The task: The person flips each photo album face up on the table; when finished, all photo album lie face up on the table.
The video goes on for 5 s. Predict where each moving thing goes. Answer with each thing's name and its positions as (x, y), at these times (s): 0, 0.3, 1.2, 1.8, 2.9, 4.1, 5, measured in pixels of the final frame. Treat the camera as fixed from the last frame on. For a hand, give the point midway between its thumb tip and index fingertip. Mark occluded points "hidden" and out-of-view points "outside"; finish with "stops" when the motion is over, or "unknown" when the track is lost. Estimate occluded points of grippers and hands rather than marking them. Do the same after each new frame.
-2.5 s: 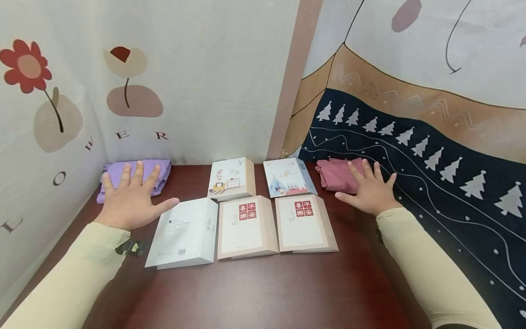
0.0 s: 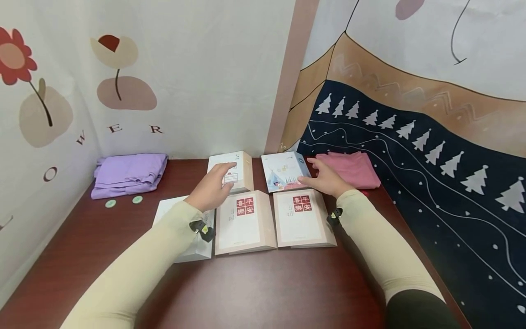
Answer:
left hand: (226, 173) (242, 167) (259, 170) (259, 170) (260, 169) (267, 170) (266, 166)
right hand: (297, 168) (293, 167) (291, 167) (291, 167) (294, 167) (292, 167) (284, 163)

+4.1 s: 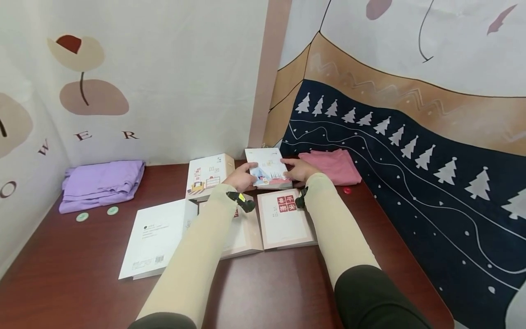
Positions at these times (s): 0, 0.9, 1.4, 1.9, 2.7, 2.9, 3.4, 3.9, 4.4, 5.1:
left hand: (250, 171) (248, 167) (242, 155) (240, 150) (243, 168) (244, 169) (243, 171) (237, 169) (205, 163) (178, 172)
right hand: (275, 168) (266, 164) (259, 163) (253, 152) (274, 159) (277, 163) (276, 169) (270, 162) (239, 165) (215, 170)

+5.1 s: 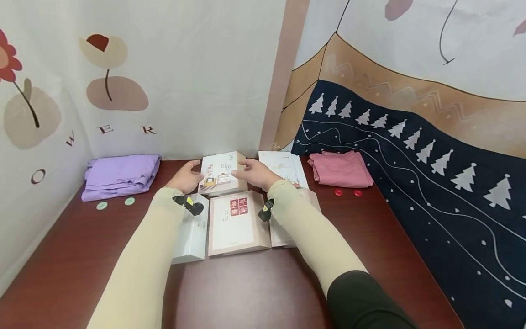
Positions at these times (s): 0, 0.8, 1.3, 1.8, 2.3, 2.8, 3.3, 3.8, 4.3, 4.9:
photo album with yellow cartoon cover: (222, 173) (223, 172) (222, 171) (222, 171) (219, 166) (223, 161) (224, 168) stops
left hand: (192, 167) (197, 172) (197, 173) (197, 171) (197, 161) (200, 150) (209, 160) (195, 166) (188, 166) (157, 188)

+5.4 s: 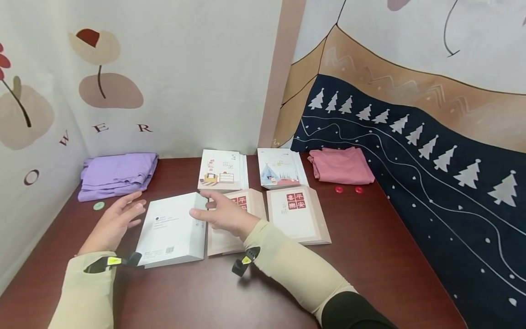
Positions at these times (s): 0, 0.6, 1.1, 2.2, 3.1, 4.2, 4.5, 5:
white photo album with black writing: (172, 229) (172, 229) (168, 229) (166, 222) (186, 221) (170, 224) stops
left hand: (136, 199) (136, 214) (136, 215) (140, 208) (154, 206) (143, 202) (137, 201) (139, 200)
right hand: (187, 202) (181, 216) (179, 220) (182, 213) (186, 201) (191, 211) (188, 208) (189, 205)

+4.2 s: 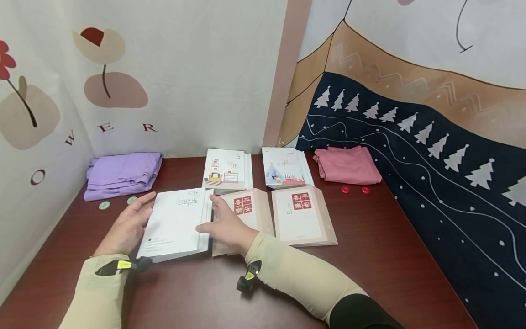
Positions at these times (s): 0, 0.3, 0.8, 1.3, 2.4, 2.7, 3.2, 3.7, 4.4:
left hand: (148, 202) (142, 201) (143, 199) (156, 188) (210, 204) (210, 206) (209, 211) (210, 211) (213, 204)
right hand: (195, 211) (193, 208) (193, 205) (215, 184) (247, 198) (245, 205) (244, 208) stops

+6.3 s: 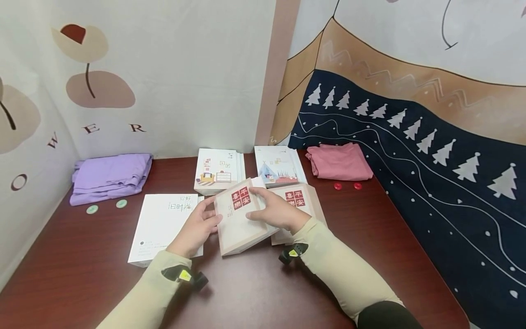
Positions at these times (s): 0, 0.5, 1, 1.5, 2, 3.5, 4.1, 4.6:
left hand: (210, 206) (206, 202) (206, 201) (205, 201) (210, 196) (266, 200) (269, 205) (271, 206)
right hand: (240, 201) (238, 201) (238, 200) (237, 202) (242, 192) (301, 195) stops

